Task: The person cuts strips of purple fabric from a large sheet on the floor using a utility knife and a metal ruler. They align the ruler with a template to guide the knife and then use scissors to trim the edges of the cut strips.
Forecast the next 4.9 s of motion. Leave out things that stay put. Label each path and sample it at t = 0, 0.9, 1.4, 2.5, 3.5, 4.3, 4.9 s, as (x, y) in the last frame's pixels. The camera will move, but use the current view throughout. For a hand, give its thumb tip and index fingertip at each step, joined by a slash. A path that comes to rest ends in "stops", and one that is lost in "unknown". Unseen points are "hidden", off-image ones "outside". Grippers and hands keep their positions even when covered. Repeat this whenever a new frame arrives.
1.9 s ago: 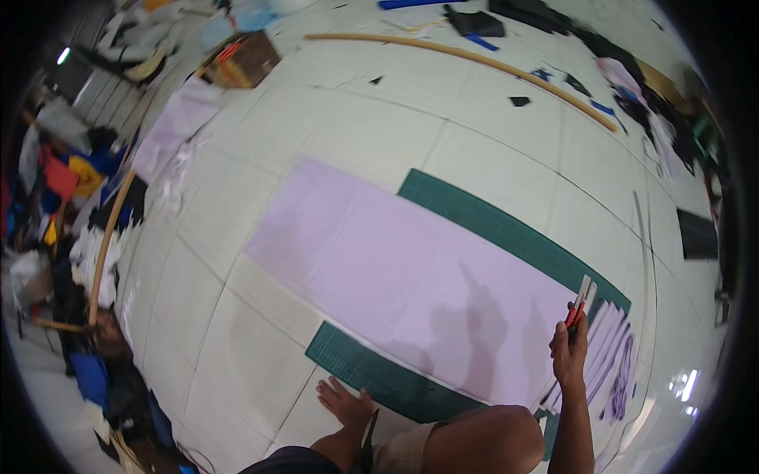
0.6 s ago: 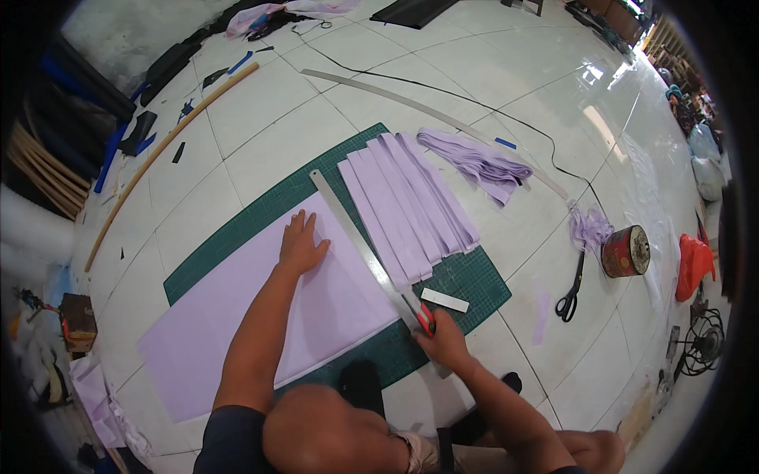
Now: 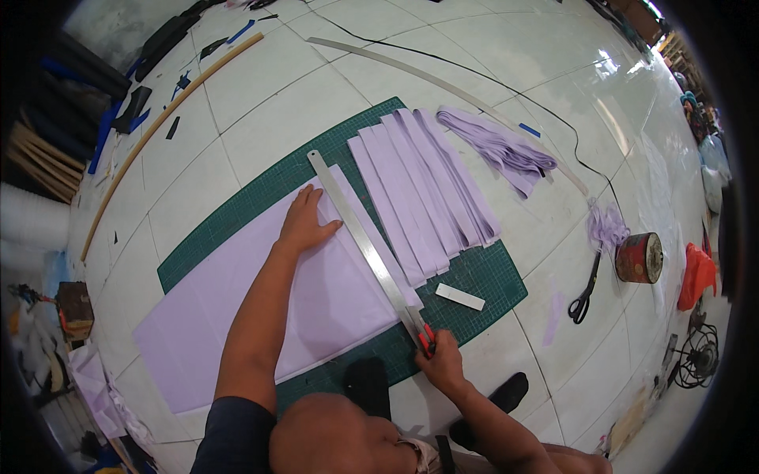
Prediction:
red utility knife: (426, 339) (481, 302) (494, 294) (470, 284) (435, 182) (470, 288) (467, 288)
metal ruler: (369, 254) (378, 270) (377, 269) (376, 268) (376, 253) (376, 271) (374, 270)
white rectangular template: (460, 296) (455, 295) (455, 284) (433, 295) (388, 201) (436, 296) (434, 298)
left hand: (338, 224)/(320, 190) (346, 236)/(324, 181) (346, 237)/(324, 181) (351, 235)/(324, 184) (360, 228)/(329, 187) (340, 250)/(325, 187) (345, 245)/(326, 187)
right hand: (420, 353)/(434, 342) (471, 312)/(484, 293) (472, 295)/(480, 282) (453, 287)/(461, 280) (414, 188)/(420, 184) (454, 288)/(460, 285) (452, 289)/(458, 284)

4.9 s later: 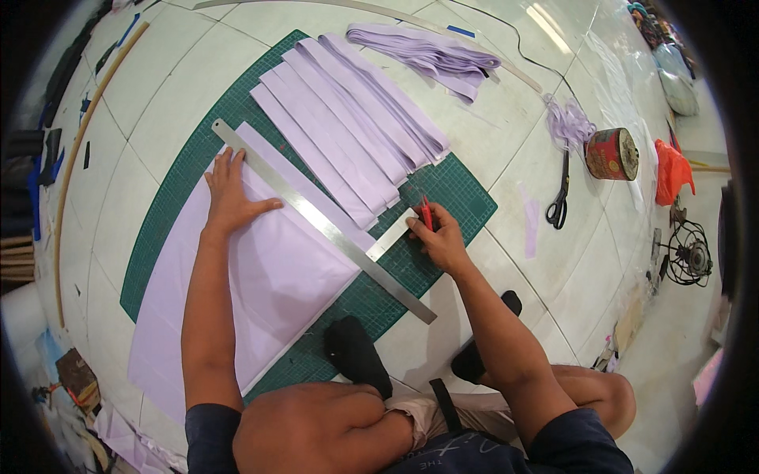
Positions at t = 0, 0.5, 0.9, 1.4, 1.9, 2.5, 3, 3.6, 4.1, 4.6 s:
red utility knife: (426, 214) (434, 183) (315, 84) (302, 89) (301, 88) (303, 79) (444, 190) (431, 214) (430, 211) (456, 197)
metal ruler: (320, 222) (318, 214) (309, 205) (305, 204) (306, 204) (312, 206) (321, 217) stops
white rectangular template: (390, 236) (381, 204) (266, 110) (259, 118) (259, 117) (258, 111) (396, 217) (390, 235) (392, 235) (417, 218)
left hand: (279, 205)/(241, 150) (274, 175)/(245, 152) (272, 175)/(249, 153) (273, 177)/(249, 156) (273, 178)/(249, 156) (274, 176)/(250, 155) (285, 191)/(242, 150) unknown
right hand: (409, 220)/(414, 212) (406, 186)/(413, 180) (294, 92)/(307, 89) (284, 101)/(295, 98) (284, 101)/(294, 98) (285, 91)/(296, 88) (418, 194)/(424, 188) (411, 217)/(416, 212) (411, 217)/(416, 211) (438, 201)/(445, 198)

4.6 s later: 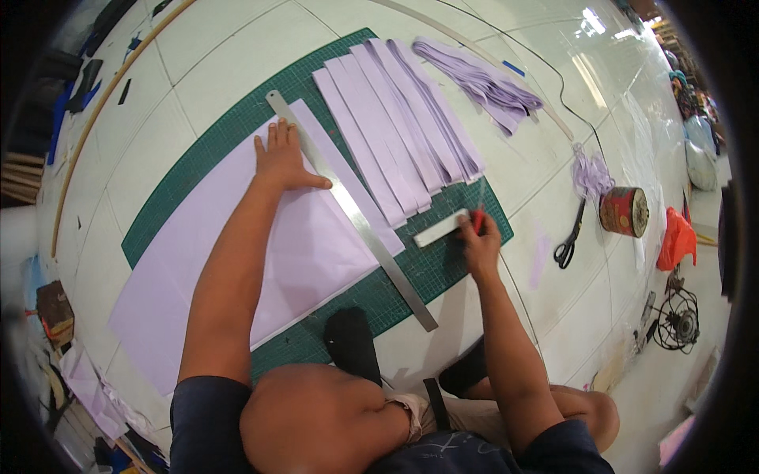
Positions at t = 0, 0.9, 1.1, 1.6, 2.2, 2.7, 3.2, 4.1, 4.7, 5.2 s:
red utility knife: (478, 218) (373, 164) (335, 140) (303, 122) (351, 190) (422, 281) (332, 145) (333, 164) (421, 282) (356, 176)
white rectangular template: (440, 229) (456, 215) stops
left hand: (324, 189)/(288, 125) (338, 213)/(298, 143) (336, 213)/(300, 144) unknown
right hand: (461, 218)/(467, 218) (369, 182)/(383, 173) (331, 161)/(347, 159) (302, 141)/(318, 138) (358, 215)/(369, 206) (426, 304)/(437, 297) (334, 168)/(352, 162) (337, 192)/(349, 179) (427, 302)/(440, 294) (356, 199)/(373, 196)

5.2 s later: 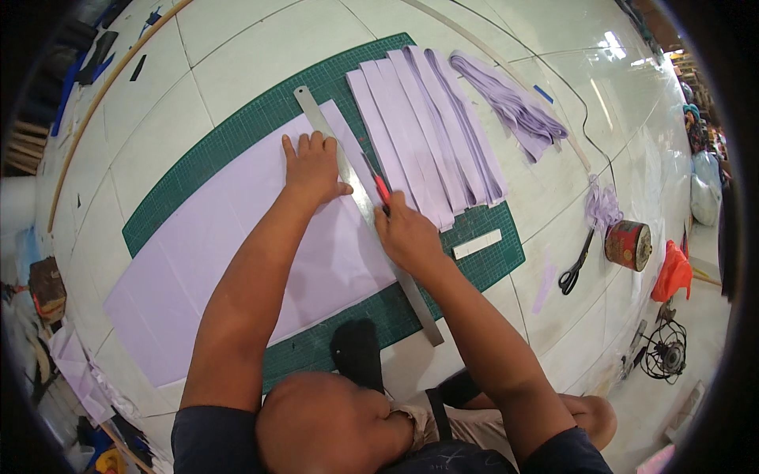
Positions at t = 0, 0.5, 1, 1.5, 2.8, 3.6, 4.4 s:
red utility knife: (381, 187) (360, 180) (359, 178) (377, 211) (331, 125) (351, 161) (420, 226)
left hand: (346, 195)/(324, 141) (344, 195)/(331, 126) (344, 195)/(333, 126) (340, 194)/(333, 124) (334, 183)/(312, 124) (345, 196)/(314, 124) (343, 194)/(310, 124)
right hand: (378, 212)/(396, 210) (360, 204)/(375, 198) (359, 203)/(375, 199) (387, 238)/(394, 230) (337, 155)/(347, 148) (360, 187)/(365, 179) (420, 260)/(432, 243)

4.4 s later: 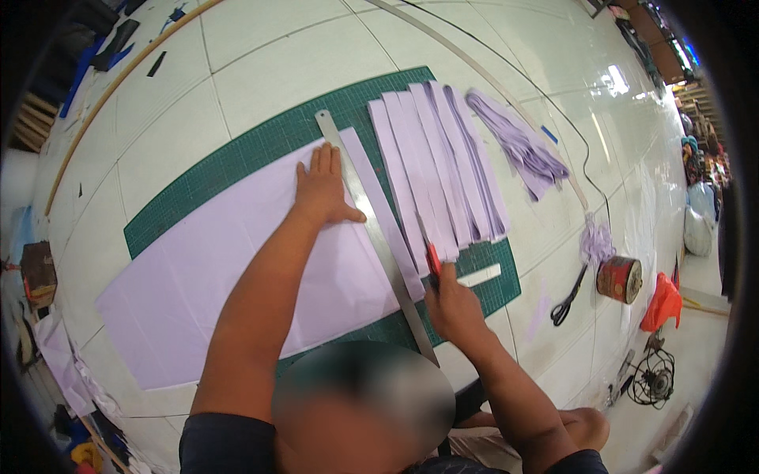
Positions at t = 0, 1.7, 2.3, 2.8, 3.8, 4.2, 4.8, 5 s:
red utility knife: (433, 258) (429, 322) (355, 156) (357, 154) (434, 207) (434, 282) (428, 296) (429, 316)
purple fabric strip: (383, 213) (383, 213) (383, 213) (383, 213) (383, 213) (390, 218) (385, 192) (386, 190)
left hand: (360, 220)/(334, 148) (358, 219)/(334, 146) (352, 214)/(336, 147) (353, 209)/(338, 147) (365, 209)/(338, 147) (355, 138)/(349, 128) (355, 110)/(346, 99) (339, 127)/(323, 105)
right hand: (430, 290)/(442, 275) (436, 346)/(442, 336) (360, 189)/(373, 181) (359, 184)/(370, 175) (426, 238)/(437, 228) (429, 304)/(438, 291) (418, 318)/(430, 308) (414, 333)/(432, 324)

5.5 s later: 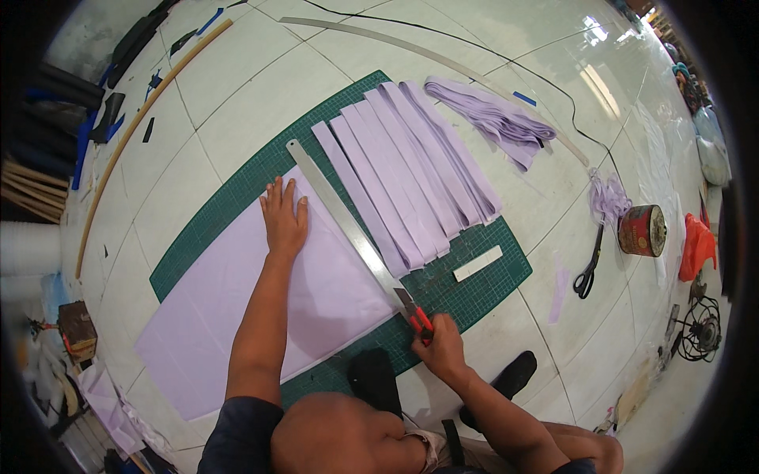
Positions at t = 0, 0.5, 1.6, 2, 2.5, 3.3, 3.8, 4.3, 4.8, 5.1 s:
red utility knife: (417, 320) (406, 324) (471, 271) (464, 264) (466, 267) (412, 137) (368, 121) (368, 120) (482, 231) (476, 264)
metal ruler: (358, 239) (346, 250) (360, 263) (361, 263) (362, 261) (351, 247) (344, 238) (343, 240) (360, 257) (363, 263)
white rectangular template: (477, 263) (477, 263) (424, 291) (421, 290) (421, 288) (346, 169) (320, 152) (320, 152) (419, 258) (426, 292)
left hand: (305, 199)/(291, 180) (308, 202)/(292, 179) (329, 232)/(299, 180) (331, 233)/(299, 180) (332, 232)/(300, 179) (318, 199)/(308, 184) (316, 201)/(309, 185) (316, 202)/(308, 186) (318, 201)/(305, 184) (340, 246)/(299, 179)
right hand: (418, 340)/(429, 324) (405, 342)/(417, 331) (446, 280)/(454, 271) (438, 277)/(448, 266) (440, 276)/(449, 267) (381, 157)/(394, 155) (347, 139)/(358, 138) (348, 136)/(358, 135) (451, 243)/(457, 239) (448, 277)/(454, 272)

